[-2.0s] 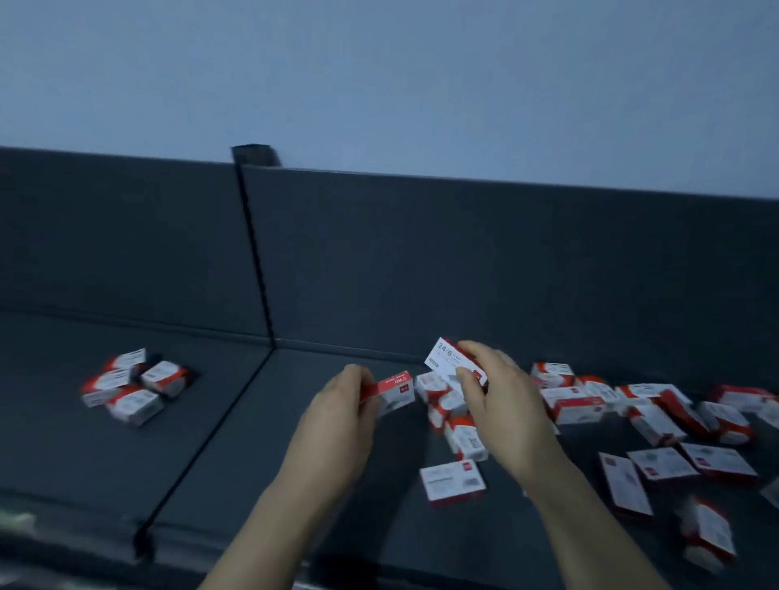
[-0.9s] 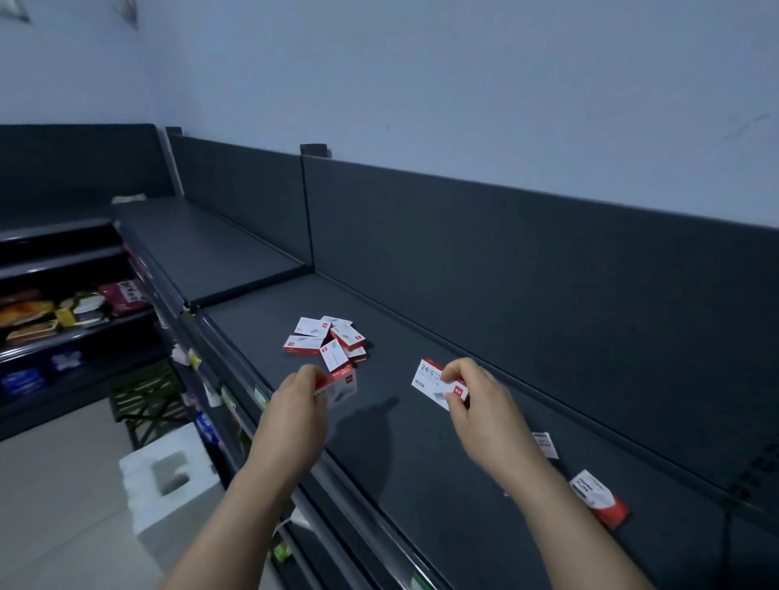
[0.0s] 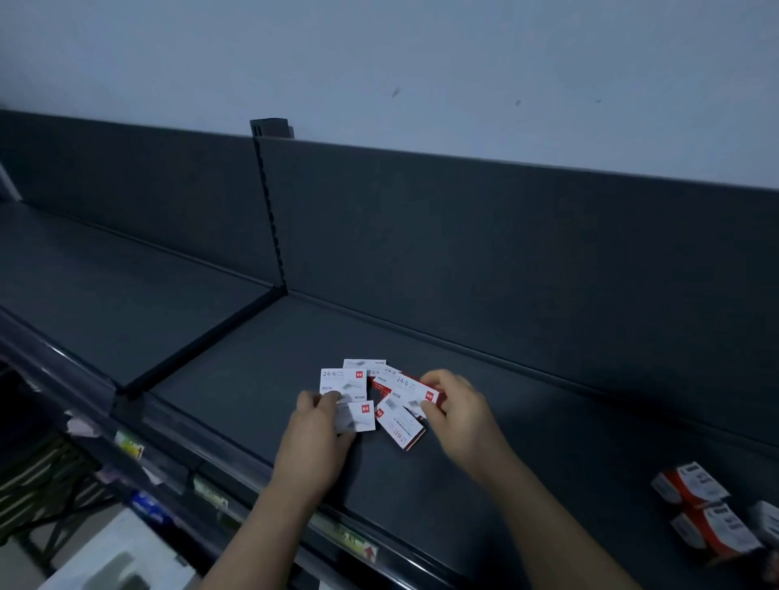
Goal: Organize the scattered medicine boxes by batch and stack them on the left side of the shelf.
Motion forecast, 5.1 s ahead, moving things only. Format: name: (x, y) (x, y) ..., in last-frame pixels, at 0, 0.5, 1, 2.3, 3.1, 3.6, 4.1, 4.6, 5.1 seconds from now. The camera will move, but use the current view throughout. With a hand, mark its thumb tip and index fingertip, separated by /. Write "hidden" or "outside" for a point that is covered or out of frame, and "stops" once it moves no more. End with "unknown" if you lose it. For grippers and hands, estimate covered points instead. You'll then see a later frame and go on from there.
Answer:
flat white and red box: (354, 416) (349, 422) (343, 428) stops
left hand: (352, 425)/(341, 392) (382, 409)/(365, 379) (604, 455)/(580, 406) unknown
right hand: (427, 401)/(418, 388) (438, 398)/(441, 367) (668, 492)/(680, 449) unknown

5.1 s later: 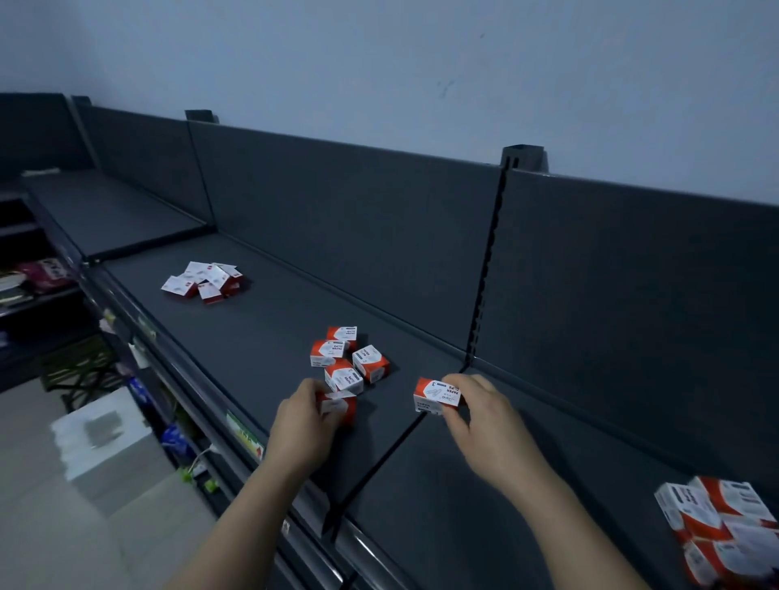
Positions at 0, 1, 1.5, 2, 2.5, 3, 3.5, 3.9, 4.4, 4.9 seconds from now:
small orange and white box: (338, 406) (335, 365) (334, 349) stops
small orange and white box: (436, 395) (365, 375) stops
small orange and white box: outside outside outside outside outside hidden outside outside outside (417, 515)
small orange and white box: outside outside outside outside outside outside outside outside outside (575, 513)
left hand: (343, 400)/(331, 391) (337, 348)/(340, 328) (503, 452)/(508, 409) outside outside unknown
right hand: (446, 401)/(437, 378) (370, 370)/(392, 340) (580, 519)/(623, 484) outside unknown

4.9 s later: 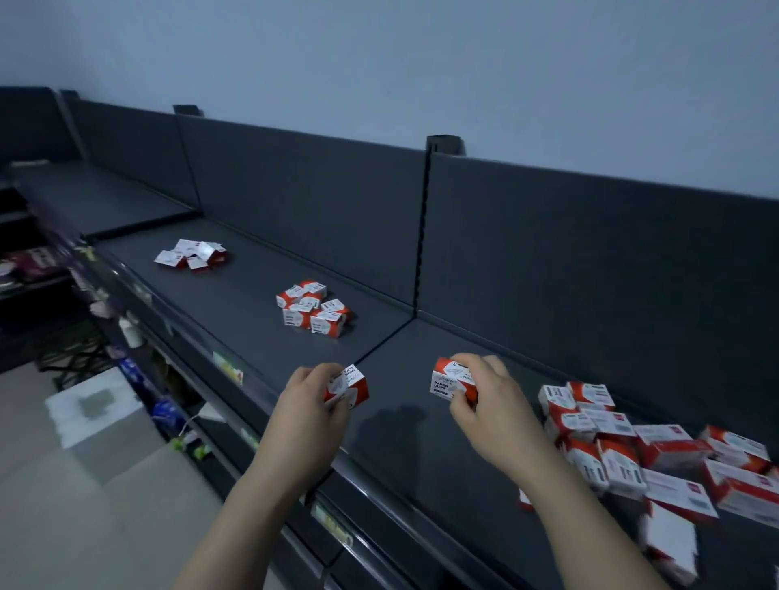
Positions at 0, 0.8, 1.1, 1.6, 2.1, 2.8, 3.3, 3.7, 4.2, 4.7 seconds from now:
small orange and white box: (347, 387) (307, 321) (311, 309) stops
small orange and white box: (453, 381) (373, 322) (366, 319) (353, 318) stops
flat white and red box: outside outside outside outside outside outside outside outside outside (630, 453)
flat white and red box: outside outside outside outside outside outside outside outside outside (697, 458)
left hand: (348, 387)/(342, 358) (309, 317)/(302, 311) (313, 307)/(309, 299) (317, 297)/(320, 282) (445, 357)/(447, 338) outside outside outside outside (627, 480)/(621, 438)
right hand: (457, 382)/(449, 353) (376, 324)/(372, 307) (364, 318)/(369, 307) (354, 306)/(373, 293) (498, 374)/(524, 348) outside outside outside outside (697, 454)/(696, 460)

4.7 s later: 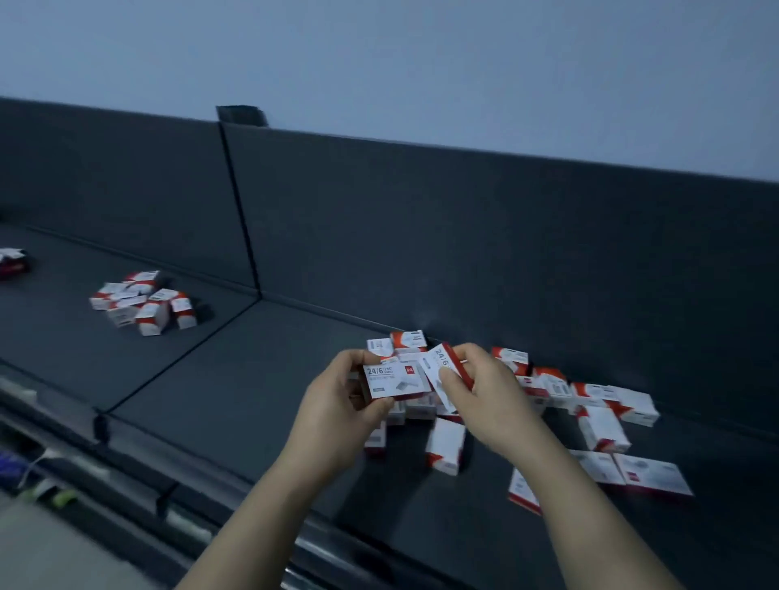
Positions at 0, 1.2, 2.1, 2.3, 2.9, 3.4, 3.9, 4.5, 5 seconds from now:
flat white and red box: (394, 380) outside outside outside outside stops
flat white and red box: (446, 371) (51, 292) outside stops
left hand: (389, 402)/(381, 368) outside outside outside outside outside (68, 328)/(94, 309) (275, 390)/(305, 365) (477, 391)/(499, 371)
right hand: (441, 367)/(443, 373) (53, 281)/(45, 273) outside outside outside (10, 286)/(26, 264) (90, 378)/(124, 357) (310, 482)/(346, 459) (524, 482)/(545, 459)

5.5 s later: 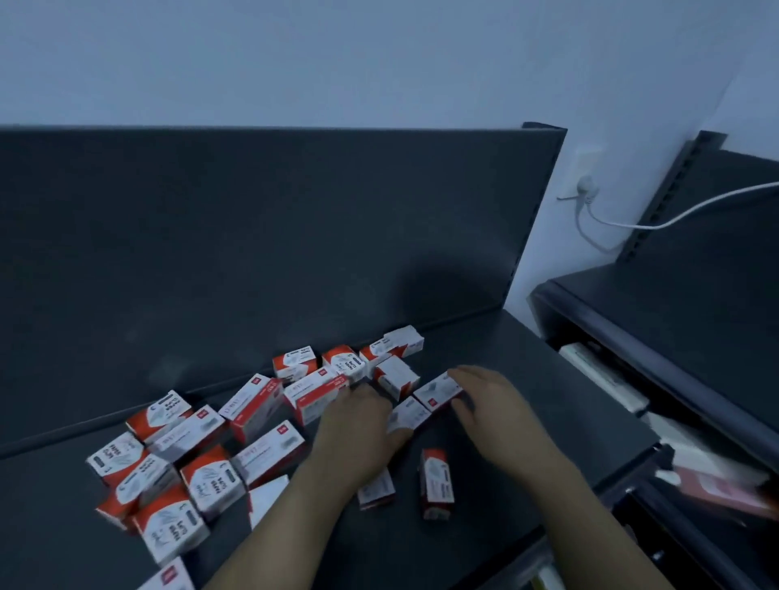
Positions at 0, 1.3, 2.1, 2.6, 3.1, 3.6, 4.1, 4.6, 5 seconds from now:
flat white and red box: (408, 416) outside hidden hidden hidden hidden hidden hidden hidden
flat white and red box: (438, 391) (128, 505) hidden hidden hidden hidden hidden hidden hidden
left hand: (415, 423)/(394, 415) outside unknown
right hand: (453, 390)/(443, 367) (110, 546)/(94, 479) unknown

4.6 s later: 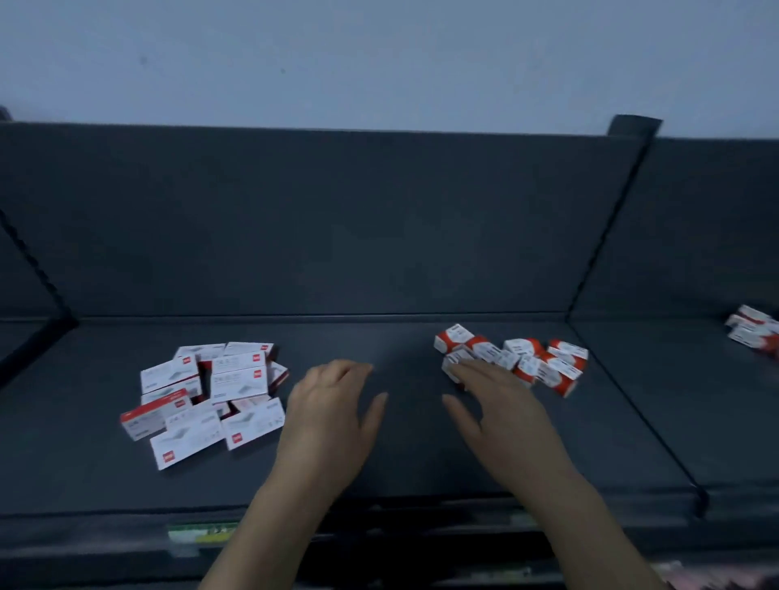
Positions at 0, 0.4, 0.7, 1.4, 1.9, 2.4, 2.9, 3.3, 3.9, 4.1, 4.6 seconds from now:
flat white and red box: outside outside outside outside outside outside outside (766, 377) (539, 437) (445, 426) (264, 416)
flat white and red box: outside outside outside outside outside outside outside outside (580, 369) (495, 354) (364, 352)
left hand: (381, 392)/(368, 374) (621, 413)/(606, 382) outside outside outside outside outside outside (565, 455)/(569, 442) (458, 444)/(462, 431) (255, 430)/(248, 414)
right hand: (445, 400)/(446, 364) (713, 436)/(707, 398) outside outside outside outside outside outside (615, 376)/(587, 345) (527, 361)/(497, 328) (385, 359)/(360, 327)

